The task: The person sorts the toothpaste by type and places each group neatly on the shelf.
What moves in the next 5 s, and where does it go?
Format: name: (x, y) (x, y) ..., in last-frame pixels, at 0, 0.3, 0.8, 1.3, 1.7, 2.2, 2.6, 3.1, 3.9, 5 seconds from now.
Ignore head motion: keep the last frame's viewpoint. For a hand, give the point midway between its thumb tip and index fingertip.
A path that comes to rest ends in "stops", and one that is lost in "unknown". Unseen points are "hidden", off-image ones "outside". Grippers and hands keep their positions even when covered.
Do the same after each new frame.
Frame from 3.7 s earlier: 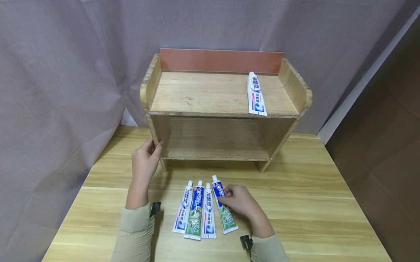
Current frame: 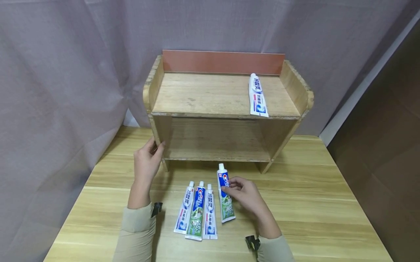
blue and green Crest toothpaste tube: (225, 194) (226, 191) (227, 188) (228, 188) (228, 188) (229, 185) (230, 182) (233, 176) (236, 170) (239, 163)
right hand: (231, 186) (232, 183) (233, 180) (234, 181) (234, 181) (235, 179) (236, 175) (240, 170) (242, 165) (245, 158)

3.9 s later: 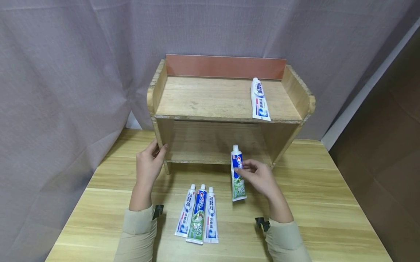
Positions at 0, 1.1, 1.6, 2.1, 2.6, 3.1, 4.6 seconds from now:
blue and green Crest toothpaste tube: (238, 173) (240, 166) (241, 163) (243, 159) (244, 156) (245, 150) (245, 142)
right hand: (244, 168) (246, 161) (248, 158) (249, 154) (251, 150) (253, 146) (253, 136)

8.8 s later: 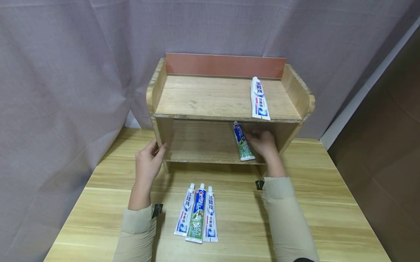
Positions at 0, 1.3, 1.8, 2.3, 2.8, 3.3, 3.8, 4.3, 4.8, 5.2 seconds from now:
right hand: (254, 133) (256, 134) (254, 136) (254, 139) (255, 143) (256, 145) (254, 147) (255, 151) (254, 155) (252, 158)

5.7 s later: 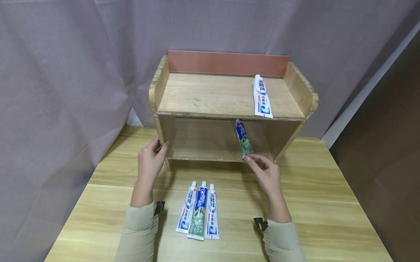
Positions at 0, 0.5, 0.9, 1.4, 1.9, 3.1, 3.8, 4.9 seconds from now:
right hand: (253, 158) (251, 161) (246, 166) (242, 171) (236, 177) (225, 191) (220, 200) (218, 205)

